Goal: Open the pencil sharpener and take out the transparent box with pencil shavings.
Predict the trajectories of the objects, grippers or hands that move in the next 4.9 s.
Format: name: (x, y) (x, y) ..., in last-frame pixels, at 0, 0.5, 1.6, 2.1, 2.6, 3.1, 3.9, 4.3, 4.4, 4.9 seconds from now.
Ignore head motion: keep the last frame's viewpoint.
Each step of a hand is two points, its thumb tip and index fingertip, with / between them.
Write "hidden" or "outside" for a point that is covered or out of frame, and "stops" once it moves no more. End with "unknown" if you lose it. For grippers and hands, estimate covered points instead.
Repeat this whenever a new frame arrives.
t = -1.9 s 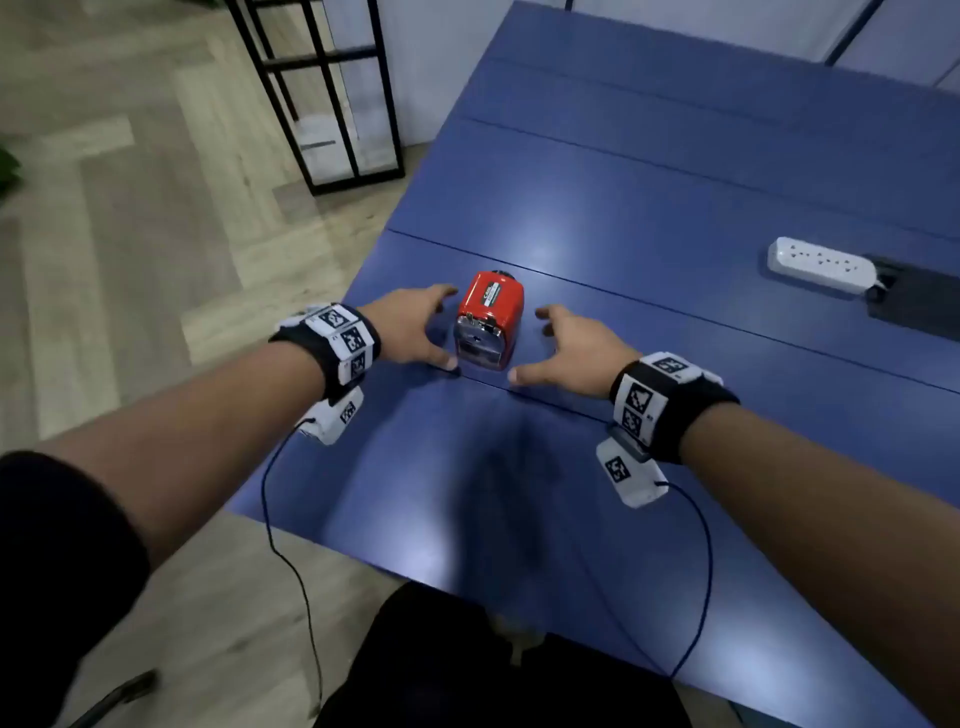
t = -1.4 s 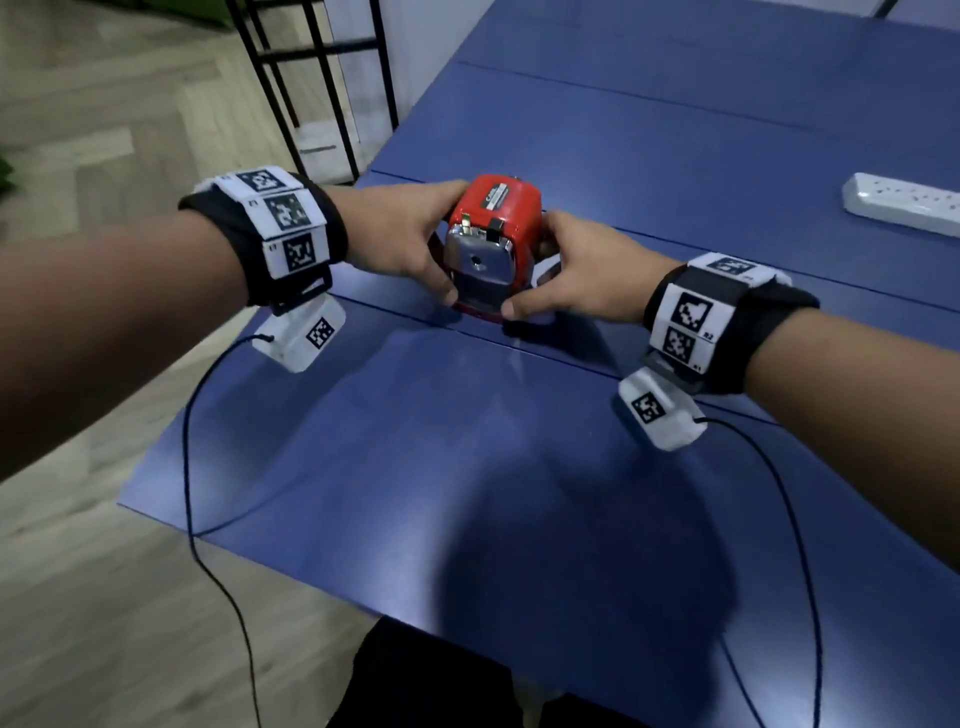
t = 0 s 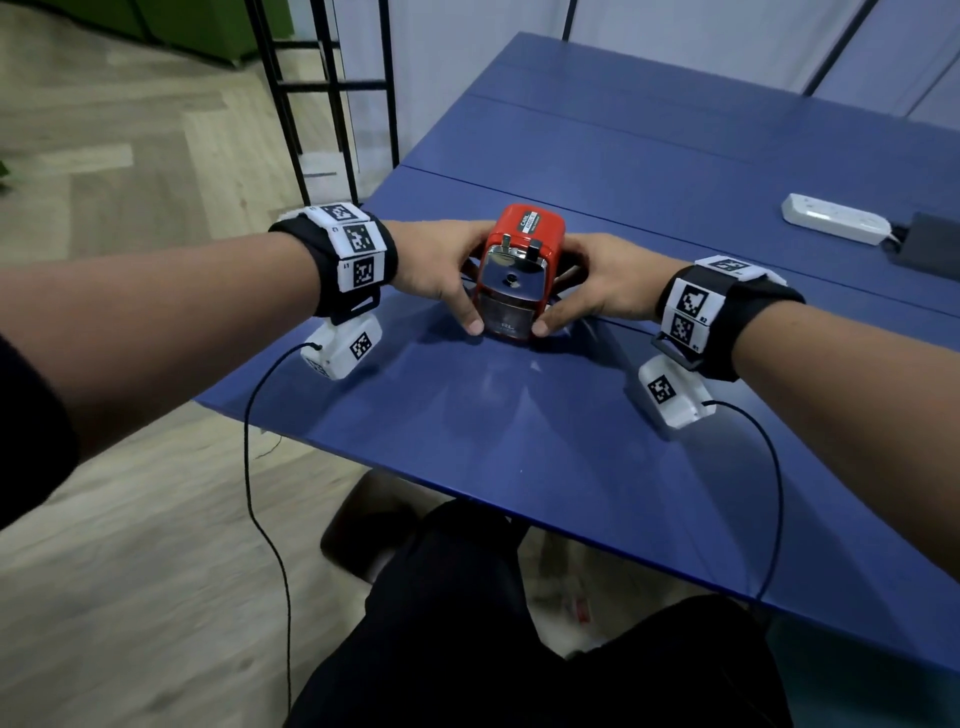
transparent shavings box: (507, 315) (513, 314) (509, 322) (502, 332) (505, 351) (514, 369) (511, 369) (512, 374) (509, 377) (516, 369)
left hand: (491, 335)/(523, 259) (550, 339)/(478, 308) (534, 333)/(472, 326) (533, 344)/(462, 344) (536, 379)/(454, 376) (507, 335)/(439, 326) (537, 281)/(548, 204) (538, 293)/(544, 199) (538, 292)/(507, 206) (466, 392)/(492, 330)
right hand: (538, 333)/(520, 274) (541, 328)/(524, 274) (513, 296)/(532, 269) (509, 304)/(532, 278) (516, 295)/(540, 272) (539, 324)/(560, 263) (511, 400)/(543, 337) (494, 390)/(549, 368) (472, 379)/(529, 367) (512, 397)/(538, 354)

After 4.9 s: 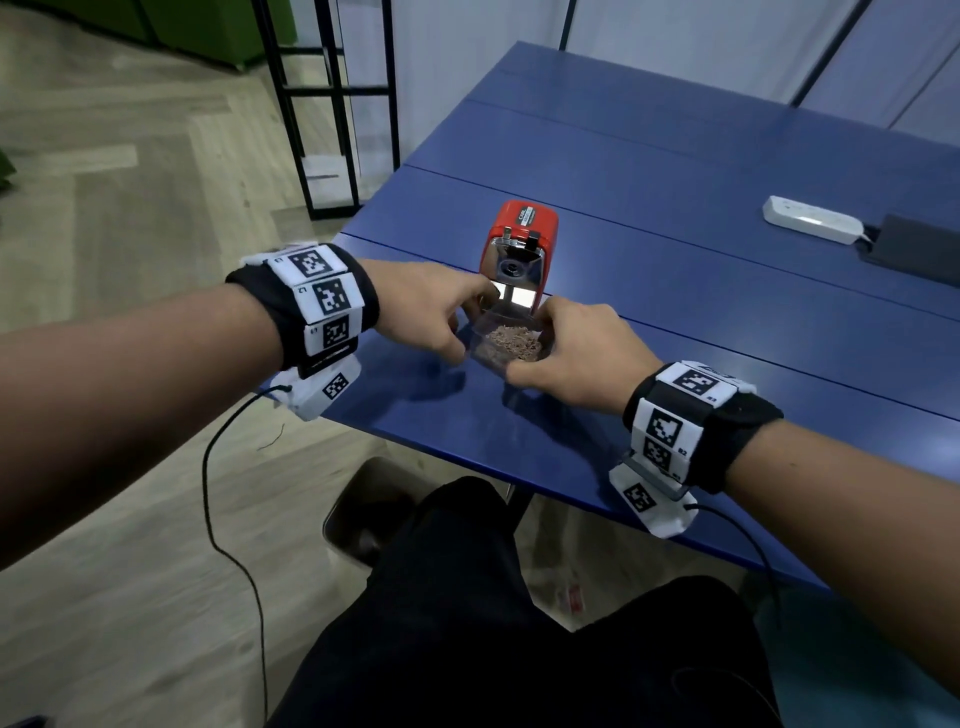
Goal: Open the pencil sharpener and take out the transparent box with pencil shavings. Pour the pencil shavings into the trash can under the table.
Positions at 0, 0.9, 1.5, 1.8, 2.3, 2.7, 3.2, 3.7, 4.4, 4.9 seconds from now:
transparent shavings box: (511, 342) (498, 381) (449, 482) (430, 527) (412, 560) (388, 513) (393, 499) (390, 501) stops
left hand: (465, 366)/(490, 312) (475, 407)/(479, 342) (424, 492)/(428, 413) (406, 542)/(413, 454) (380, 583)/(404, 501) (361, 529)/(387, 465) (361, 489)/(374, 455) (359, 509)/(363, 499) (352, 501)/(370, 493) (354, 507)/(367, 502)
right hand: (508, 370)/(531, 333) (505, 407)/(517, 354) (496, 455)/(477, 458) (475, 503)/(458, 507) (441, 556)/(431, 549) (415, 515)/(408, 515) (417, 507)/(419, 504) (400, 522)/(410, 498) (400, 518)/(401, 490) (402, 520)/(399, 498)

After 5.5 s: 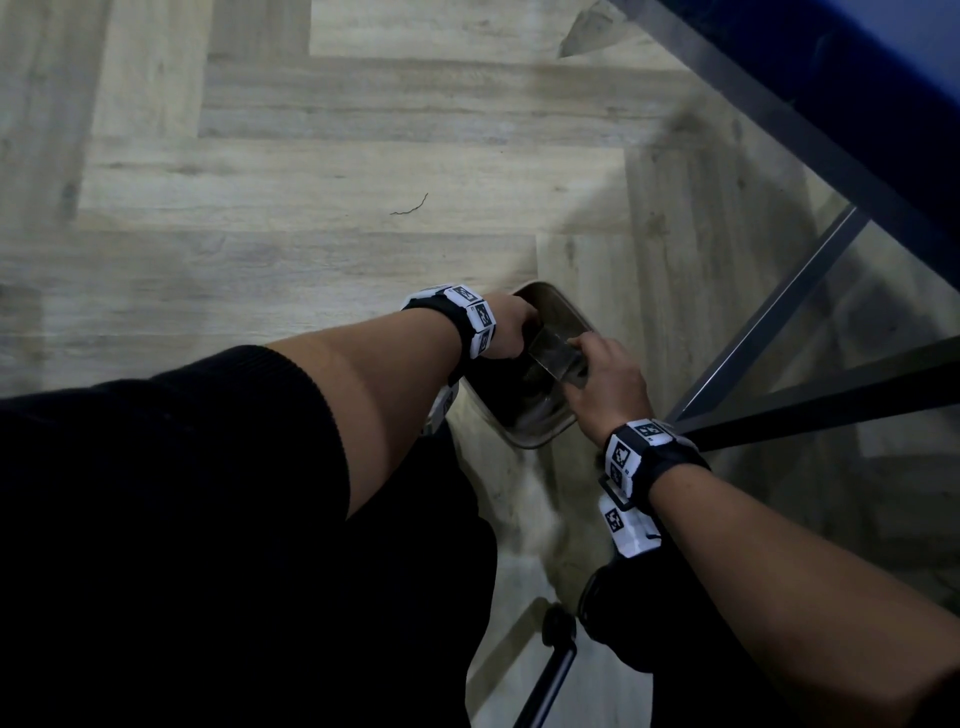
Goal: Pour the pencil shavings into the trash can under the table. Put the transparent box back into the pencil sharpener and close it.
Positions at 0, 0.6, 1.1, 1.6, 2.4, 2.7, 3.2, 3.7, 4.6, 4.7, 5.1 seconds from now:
transparent shavings box: (555, 356) (567, 347) (533, 330) (550, 327) (552, 330) (564, 330) (556, 319) (600, 347) hidden hidden hidden
left hand: (517, 344)/(529, 335) (565, 369)/(526, 344) (556, 303)/(549, 318) (562, 302)/(555, 317) (550, 367)/(524, 310) (578, 362)/(540, 311) (572, 276)/(564, 284) (621, 303)/(576, 289) unknown
right hand: (568, 386)/(570, 350) (564, 374)/(582, 334) (562, 408)/(550, 338) (552, 386)/(559, 312) (540, 380)/(577, 335) (552, 374)/(581, 327) (578, 308)/(562, 315) (579, 402)/(631, 336) unknown

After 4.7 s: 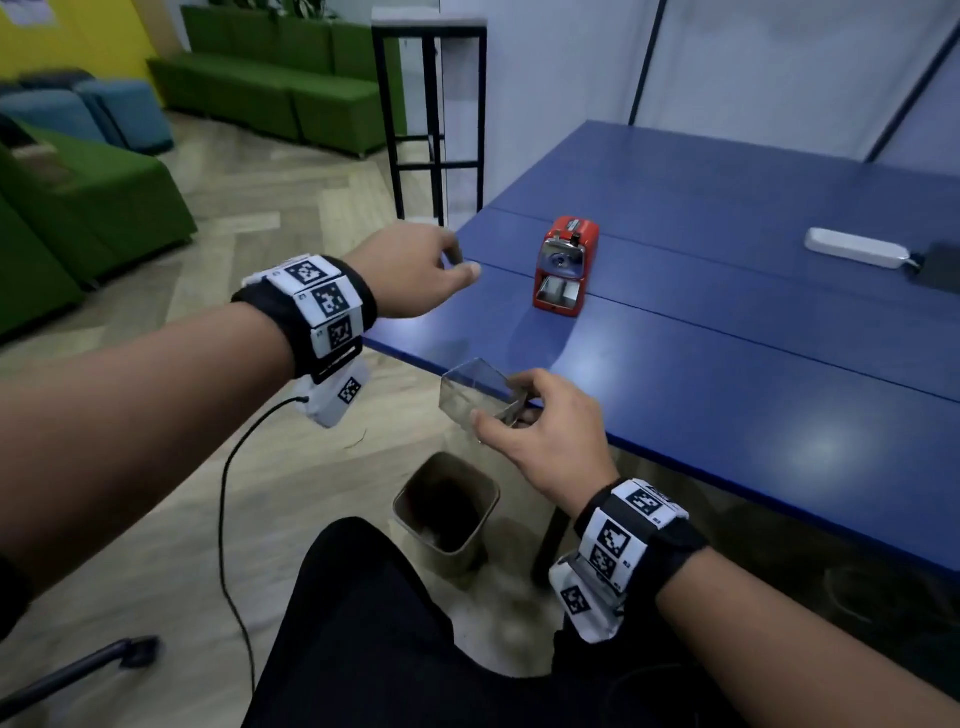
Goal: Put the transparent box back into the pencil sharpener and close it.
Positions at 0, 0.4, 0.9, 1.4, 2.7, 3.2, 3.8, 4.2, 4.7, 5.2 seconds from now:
transparent shavings box: (482, 396) (555, 343) (561, 311) (570, 323) (556, 325) (557, 315) (560, 321) (557, 314) (558, 310) (552, 303)
left hand: (477, 267)/(450, 274) (535, 272)/(561, 193) (555, 288)/(603, 230) (579, 282)/(599, 224) (582, 280)/(601, 219) (581, 278)/(601, 220) (551, 332)/(530, 241) (555, 333)/(539, 262) (556, 324)/(544, 260) (551, 312)/(555, 270)
right hand: (475, 415)/(503, 389) (543, 347)/(578, 346) (552, 320)/(593, 321) (564, 325)/(605, 325) (542, 310)/(586, 303) (537, 305)/(585, 299) (572, 334)/(589, 260) (568, 331)/(584, 256) (570, 319)/(586, 262) (558, 313)/(572, 271)

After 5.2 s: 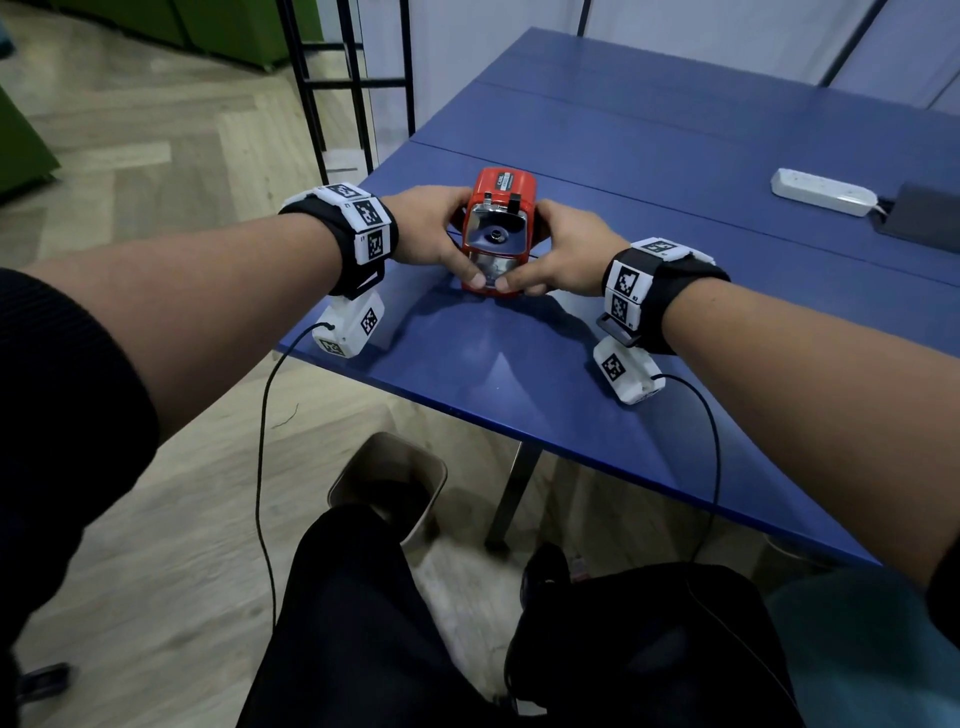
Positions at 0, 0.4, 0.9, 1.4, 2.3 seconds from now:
red pencil sharpener: (498, 228) (498, 230) (494, 223) (492, 219) (460, 133)
transparent shavings box: (490, 272) (492, 272) (491, 277) (487, 277) (455, 174)
left hand: (488, 288)/(493, 228) (465, 286)/(437, 225) (512, 274)/(471, 237) (513, 247)/(472, 230) (478, 139)/(446, 142)
right hand: (498, 288)/(514, 231) (504, 250)/(542, 159) (478, 247)/(520, 203) (498, 282)/(509, 201) (513, 211)/(516, 155)

